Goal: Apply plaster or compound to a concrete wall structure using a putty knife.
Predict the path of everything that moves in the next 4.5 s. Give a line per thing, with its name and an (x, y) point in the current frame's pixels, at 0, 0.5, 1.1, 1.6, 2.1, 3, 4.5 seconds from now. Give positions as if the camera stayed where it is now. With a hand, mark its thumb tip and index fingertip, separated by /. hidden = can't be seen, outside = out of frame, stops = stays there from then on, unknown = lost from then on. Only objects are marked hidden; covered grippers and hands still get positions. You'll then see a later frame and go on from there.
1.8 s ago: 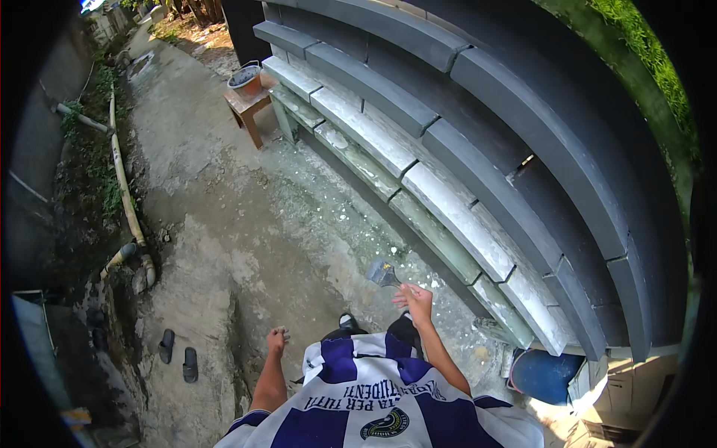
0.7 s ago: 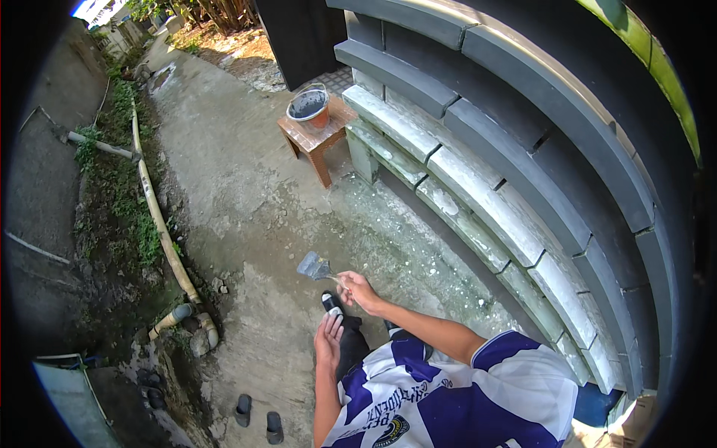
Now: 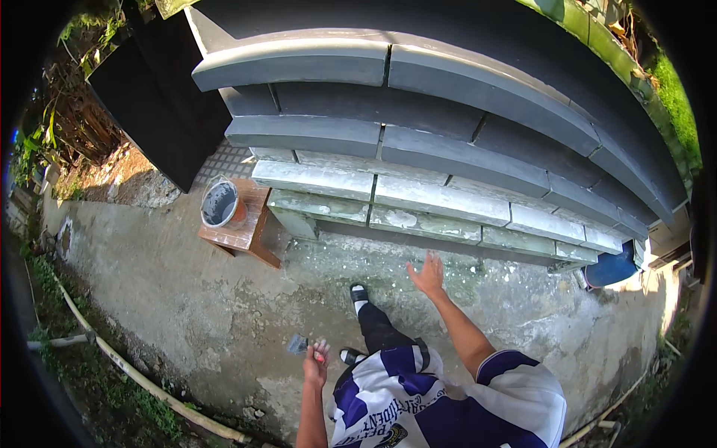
paintbrush with red-tipped handle: (306, 347) (263, 335) (254, 320) (240, 309) (254, 294) (352, 308) (325, 339)
left hand: (309, 347)/(319, 342) (263, 340)/(272, 339) (255, 324)/(262, 325) (240, 314)/(246, 317) (255, 299)/(261, 303) (352, 313)/(360, 314) (331, 345)/(341, 346)
right hand: (409, 265)/(429, 250) (416, 190)/(442, 192) (270, 180)/(279, 167) (445, 225)/(457, 230) (277, 192)/(277, 174) (515, 223)/(526, 222) (233, 218)/(228, 205)

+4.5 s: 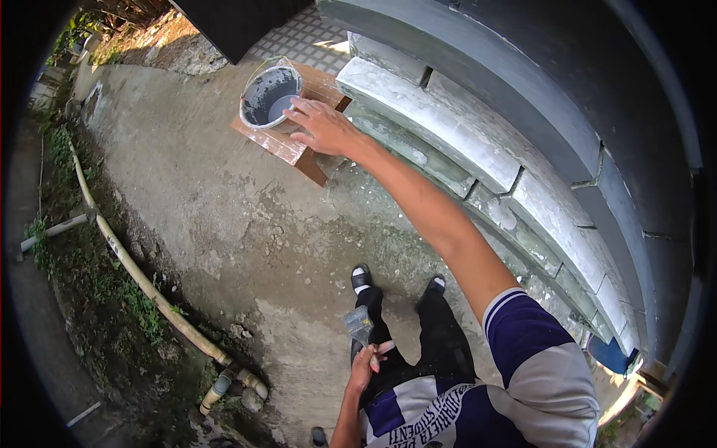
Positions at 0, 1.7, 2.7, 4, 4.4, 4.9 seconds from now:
paintbrush with red-tipped handle: (364, 335) (432, 354) (483, 403) (511, 395) (517, 389) (523, 388)
left hand: (370, 347)/(380, 350) (431, 362)/(434, 365) (485, 404)/(487, 402) (511, 401)/(511, 400) (518, 394)/(517, 393) (523, 394)/(522, 393)
right hand: (294, 138)/(289, 113) (564, 338)/(558, 343) (590, 290)/(600, 278) (599, 312)/(608, 300) (618, 329)/(620, 329) (600, 322)/(604, 309)

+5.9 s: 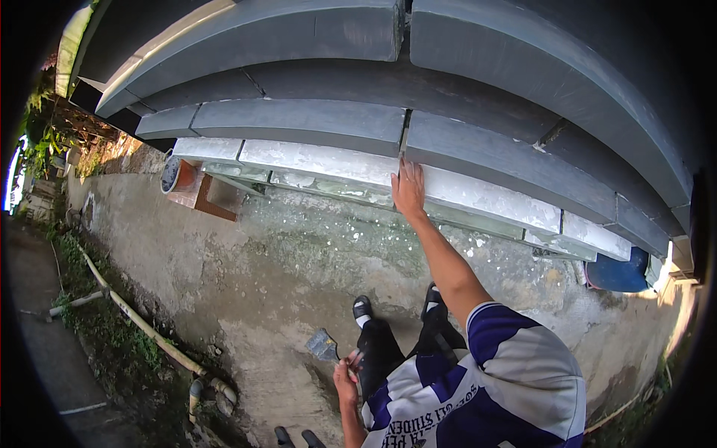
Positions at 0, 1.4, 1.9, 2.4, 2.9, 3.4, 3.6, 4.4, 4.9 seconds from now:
paintbrush with red-tipped handle: (333, 354) (426, 323) (441, 369) (489, 364) (511, 351) (505, 365) (500, 374) (507, 413) (504, 408)
left hand: (340, 362)/(352, 360) (429, 332)/(435, 332) (441, 373)/(448, 372) (488, 368)/(494, 367) (512, 357)/(516, 356) (508, 369)/(510, 365) (504, 376)/(505, 372) (509, 415)/(514, 410) (507, 410)/(512, 405)
right hand: (385, 183)/(393, 166) (537, 236)/(550, 221) (542, 314)/(542, 311) (580, 244)/(583, 228) (620, 256)/(624, 251) (629, 272)/(619, 281) (634, 274)/(633, 278) (529, 256)/(525, 240) (588, 229)/(588, 224)

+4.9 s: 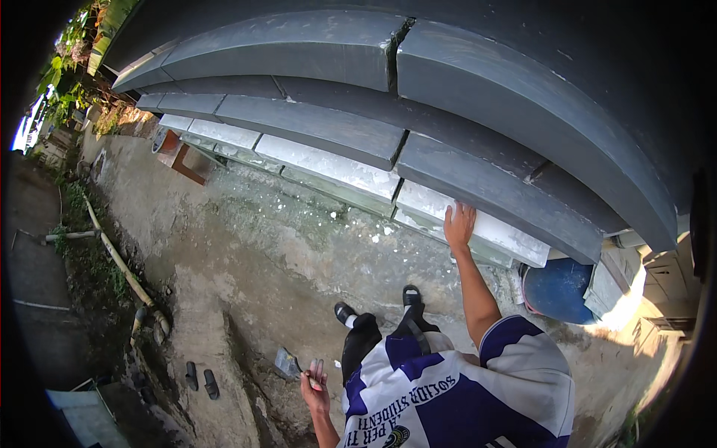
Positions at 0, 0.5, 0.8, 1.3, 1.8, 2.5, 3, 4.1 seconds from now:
paintbrush with red-tipped handle: (297, 371) (305, 357) (313, 349) (319, 345) (330, 337) (335, 333) (337, 321) (263, 284)
left hand: (300, 375)/(309, 374) (310, 363)/(318, 362) (316, 355)/(324, 355) (325, 351)/(333, 352) (336, 344)/(343, 345) (339, 341)/(347, 344) (341, 330)/(348, 333) (269, 292)/(278, 284)
right hand: (451, 207)/(457, 203) (403, 205)/(408, 187) (384, 239)/(381, 224) (422, 212)/(430, 197) (380, 228)/(378, 208) (388, 216)/(388, 211) (482, 240)/(488, 225) (284, 313)/(286, 316)

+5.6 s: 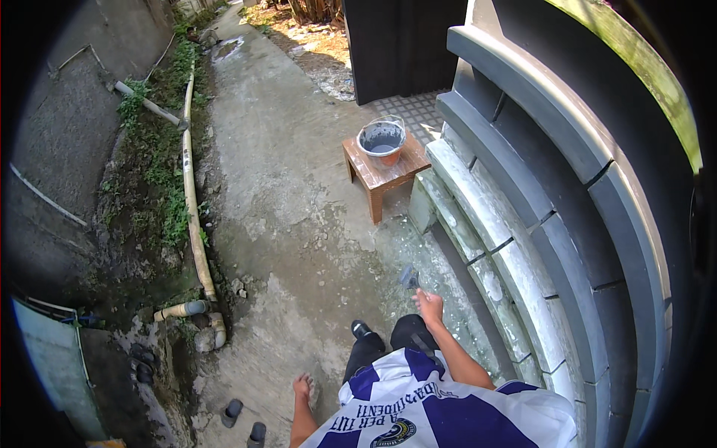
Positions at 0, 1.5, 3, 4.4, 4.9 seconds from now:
paintbrush with red-tipped handle: (414, 286) (381, 152) (374, 158) (386, 158) (380, 150)
orange bucket of gray compound: (381, 143) (381, 143) (381, 137) (378, 131) (377, 129)
left hand: (305, 375)/(304, 372) (346, 153)/(347, 157) stops
right hand: (418, 290)/(416, 295) (378, 152)/(381, 156) (368, 156)/(373, 161) (386, 154)/(387, 160) (381, 142)/(379, 151)

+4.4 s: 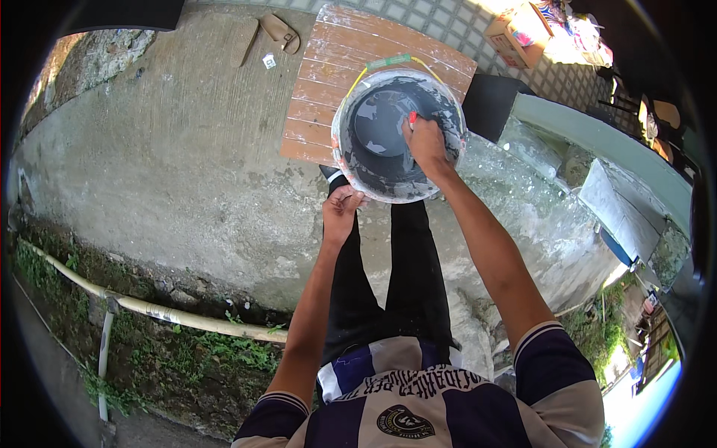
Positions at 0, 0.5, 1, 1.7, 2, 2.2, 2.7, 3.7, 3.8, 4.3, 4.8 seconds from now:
paintbrush with red-tipped handle: (411, 129) (382, 118) (384, 116) (390, 137) (380, 153) (400, 138) (395, 130) (405, 137) (425, 140) (476, 263) (501, 294)
orange bucket of gray compound: (399, 136) (399, 135) (399, 137) (399, 136) (402, 137) (404, 139) (403, 140) (407, 143) (410, 143) (415, 149) (415, 149)
left hand: (359, 194)/(360, 189) (360, 193)/(360, 188) (360, 193)/(362, 185) (364, 194)/(366, 186) (365, 195)/(366, 188) (365, 193)/(366, 187) (364, 193)/(364, 187) (371, 197)/(371, 191) (370, 196)/(367, 186) (280, 238)/(270, 227) (338, 280)/(317, 269)
right hand: (404, 122)/(413, 129) (367, 101)/(376, 116) (367, 105)/(373, 119) (382, 117)/(397, 127) (365, 156)/(382, 156) (396, 108)/(405, 118) (406, 108)/(406, 129) (433, 127)/(423, 132) (465, 153)/(451, 147) (471, 300)/(471, 276) (497, 306)/(493, 303)

